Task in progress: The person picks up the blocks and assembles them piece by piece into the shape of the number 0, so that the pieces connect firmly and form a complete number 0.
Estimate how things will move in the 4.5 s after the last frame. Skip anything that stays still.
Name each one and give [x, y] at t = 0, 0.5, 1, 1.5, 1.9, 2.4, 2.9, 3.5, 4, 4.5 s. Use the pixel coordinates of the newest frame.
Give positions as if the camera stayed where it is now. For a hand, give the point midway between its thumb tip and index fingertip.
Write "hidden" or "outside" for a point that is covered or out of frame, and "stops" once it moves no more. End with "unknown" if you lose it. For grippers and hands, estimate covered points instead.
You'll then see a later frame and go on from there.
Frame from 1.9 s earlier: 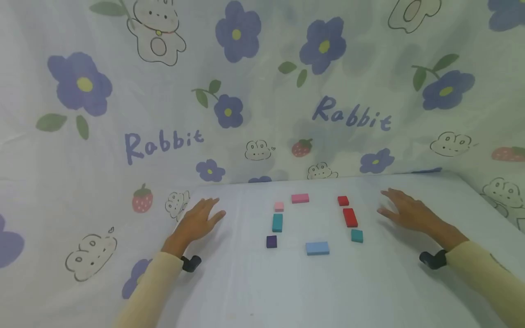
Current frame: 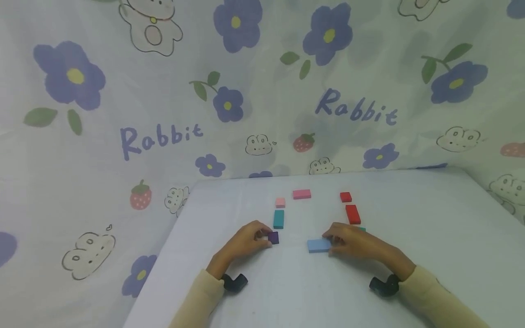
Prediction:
small purple block: [273, 237] [277, 235] [292, 242] [295, 244] stops
long light blue block: [319, 245] [318, 245] [316, 253] stops
left hand: [263, 240] [266, 238] [281, 245] [285, 249] stops
right hand: [319, 248] [317, 250] [314, 258] [313, 261] [312, 260] [312, 260] [312, 260] [312, 260] [341, 237] [356, 235]

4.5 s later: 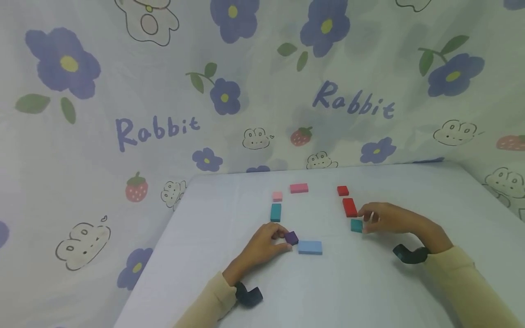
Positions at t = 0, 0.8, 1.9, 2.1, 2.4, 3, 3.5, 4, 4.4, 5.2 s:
small teal block: [357, 225] [353, 223] [333, 234] [332, 235] [328, 237] stops
right hand: [353, 227] [348, 226] [328, 239] [326, 240] [323, 242] [322, 243] [322, 244] [322, 244] [322, 244] [345, 215]

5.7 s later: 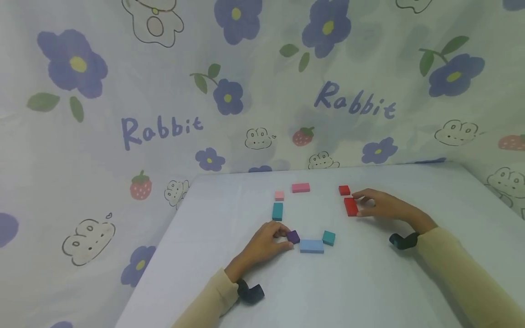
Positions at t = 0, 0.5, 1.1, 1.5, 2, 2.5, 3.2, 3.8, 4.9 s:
long red block: [351, 207] [351, 207] [352, 205] [346, 207] [335, 211] [329, 217] [329, 220] stops
right hand: [347, 207] [346, 209] [348, 207] [342, 210] [331, 214] [325, 220] stops

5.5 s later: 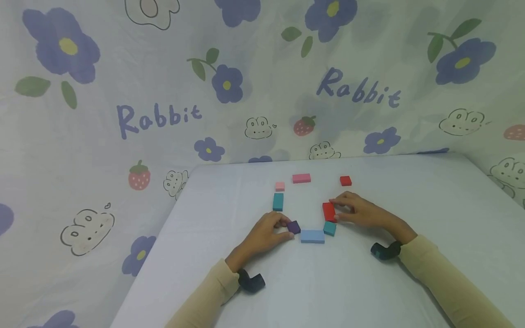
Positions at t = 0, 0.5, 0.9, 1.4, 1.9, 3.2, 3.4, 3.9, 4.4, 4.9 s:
left hand: [283, 231] [283, 231] [283, 228] [261, 203] [260, 200] [267, 202] stops

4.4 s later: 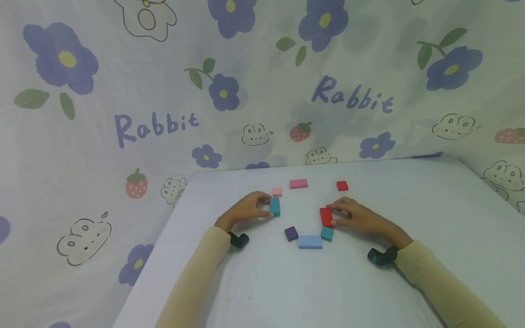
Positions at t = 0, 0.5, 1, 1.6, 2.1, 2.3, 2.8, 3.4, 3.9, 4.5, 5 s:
long teal block: [275, 207] [275, 208] [275, 209] [282, 211] [286, 213] [287, 214] stops
left hand: [263, 208] [264, 209] [263, 210] [270, 212] [275, 215] stops

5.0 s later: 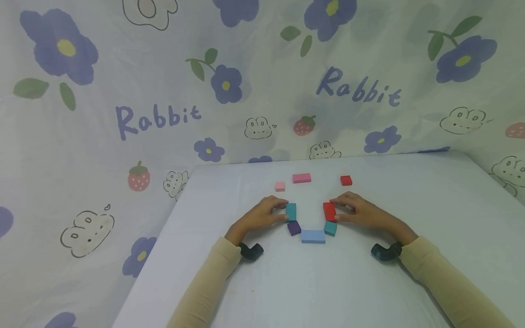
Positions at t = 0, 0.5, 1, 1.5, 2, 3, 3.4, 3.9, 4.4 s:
left hand: [279, 212] [279, 212] [279, 212] [276, 206] [262, 193] [267, 186] stops

